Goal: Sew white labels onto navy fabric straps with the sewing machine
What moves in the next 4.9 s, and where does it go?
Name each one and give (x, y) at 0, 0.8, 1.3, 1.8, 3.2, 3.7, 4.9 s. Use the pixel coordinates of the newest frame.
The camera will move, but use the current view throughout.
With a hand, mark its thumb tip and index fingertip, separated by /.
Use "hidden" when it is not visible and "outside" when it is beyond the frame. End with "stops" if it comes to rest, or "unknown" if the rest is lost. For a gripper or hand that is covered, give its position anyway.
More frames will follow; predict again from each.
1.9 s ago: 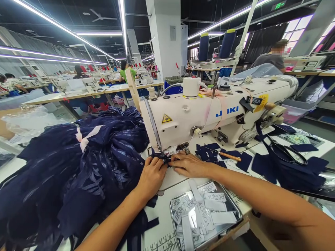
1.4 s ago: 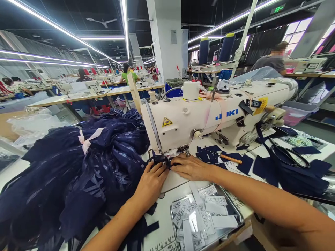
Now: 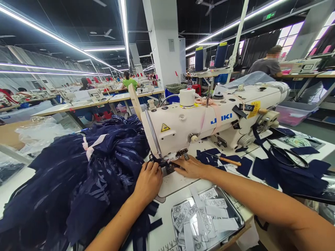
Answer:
navy fabric strap: hidden hidden hidden hidden (146, 204) (145, 208) outside
left hand: (161, 172)/(162, 171) (158, 167)/(164, 162) (158, 167)/(164, 163) (157, 167)/(165, 164) (114, 180)/(119, 169) (127, 191)/(133, 189) outside/(173, 250)
right hand: (175, 170)/(171, 162) (186, 172)/(183, 174) (186, 174)/(181, 176) (184, 175)/(180, 177) (181, 170)/(184, 167) (151, 193)/(145, 188) (188, 212)/(189, 213)

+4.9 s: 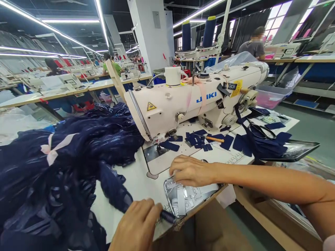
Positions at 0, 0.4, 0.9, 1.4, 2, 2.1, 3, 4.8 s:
navy fabric strap: (164, 215) (156, 162) (143, 168) (143, 175) (144, 177) (145, 176) (154, 172) (158, 157)
white printed label: hidden (176, 154) (159, 162) (138, 186) (146, 171) (146, 170) (155, 170) hidden
left hand: (151, 215)/(163, 212) (162, 158)/(159, 163) (150, 164)/(149, 164) (152, 168)/(150, 166) (151, 166)/(152, 169) (151, 166)/(153, 171) (159, 170)/(157, 170) (158, 162)/(160, 166)
right hand: (176, 183)/(177, 185) (181, 153)/(179, 156) (167, 162)/(158, 164) (151, 181)/(139, 174) (162, 164)/(150, 157) (160, 156)/(152, 158) (159, 163)/(160, 162) unknown

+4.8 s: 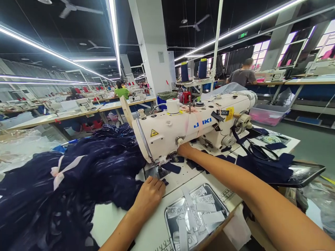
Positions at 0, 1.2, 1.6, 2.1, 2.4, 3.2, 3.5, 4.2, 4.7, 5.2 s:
navy fabric strap: (161, 180) (157, 188) (158, 188) (160, 185) (161, 185) (162, 184) (158, 192) (163, 174) (162, 171) (161, 171)
left hand: (161, 185)/(162, 189) (155, 194)/(155, 200) (155, 193)/(155, 199) (157, 191)/(160, 188) (157, 191)/(160, 187) (159, 191)/(160, 197) (154, 200)/(158, 199) (162, 185)/(167, 185) (163, 181)/(166, 181) (163, 178)/(167, 174)

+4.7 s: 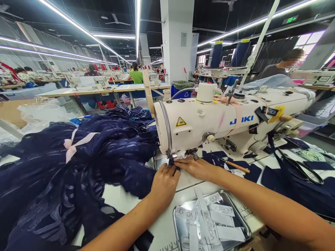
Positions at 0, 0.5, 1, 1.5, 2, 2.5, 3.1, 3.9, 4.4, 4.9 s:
navy fabric strap: (173, 164) (172, 164) (166, 166) (170, 162) (171, 163) (169, 163) (169, 162) (170, 164) stops
left hand: (173, 175)/(177, 176) (174, 172)/(179, 168) (153, 170)/(161, 165) (172, 168)/(173, 168) (173, 169)/(173, 172) (167, 172)/(173, 172) (164, 172)/(172, 170) (162, 166)/(166, 161) (163, 165)/(168, 161) (164, 163)/(167, 161)
right hand: (183, 167)/(175, 165) (181, 164)/(174, 162) (180, 175)/(175, 169) (181, 172)/(174, 170) (181, 171)/(177, 172) (182, 172)/(177, 172) (180, 172)/(174, 169) (183, 178)/(182, 168) (190, 173)/(186, 174) (187, 174)/(183, 175)

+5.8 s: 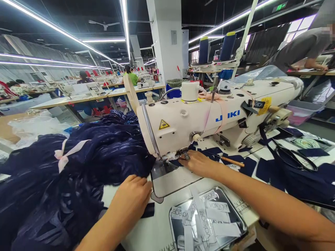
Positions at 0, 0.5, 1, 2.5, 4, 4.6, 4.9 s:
navy fabric strap: (149, 209) (165, 187) (171, 179) (161, 204) (173, 198) (162, 196) (168, 189)
white printed label: hidden hidden (202, 206) (196, 194) (203, 200) (198, 172) (198, 169)
left hand: (148, 188)/(149, 195) (150, 194)/(157, 191) (162, 181)/(170, 177) (198, 200)/(198, 200) (207, 205)/(200, 194) (166, 188)/(167, 181) (160, 196)/(169, 194)
right hand: (185, 165)/(183, 165) (188, 169)/(186, 166) (206, 218)/(204, 206) (203, 191)/(210, 198) (205, 197)/(204, 200) (207, 173)/(209, 177) (207, 168)/(209, 172)

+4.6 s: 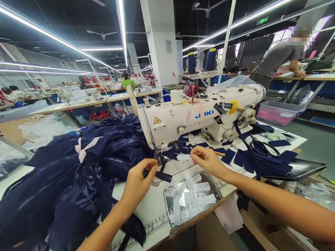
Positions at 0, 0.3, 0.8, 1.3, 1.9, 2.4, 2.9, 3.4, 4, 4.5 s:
navy fabric strap: (156, 174) (162, 174) (158, 174) (157, 176) (147, 183) (147, 183) (147, 178) (161, 162) (163, 163) (163, 164)
white printed label: (184, 157) (184, 156) (180, 161) (181, 160) (151, 175) (150, 175) (151, 176) hidden hidden hidden
left hand: (159, 168)/(160, 165) (155, 179)/(162, 178) (151, 181)/(157, 184) (156, 174)/(158, 178) (153, 173)/(154, 173) (154, 174)/(155, 174) (153, 175)/(151, 180) (161, 164)/(164, 167) (160, 166)/(163, 170) (160, 167)/(162, 174)
right hand: (190, 157)/(191, 160) (191, 154)/(192, 158) (184, 156)/(185, 155) (185, 154)/(186, 155) (155, 168)/(156, 169) (155, 169)/(156, 168) (166, 169)/(166, 164) (196, 143)/(195, 145) (187, 139)/(186, 138) (182, 151)/(182, 152)

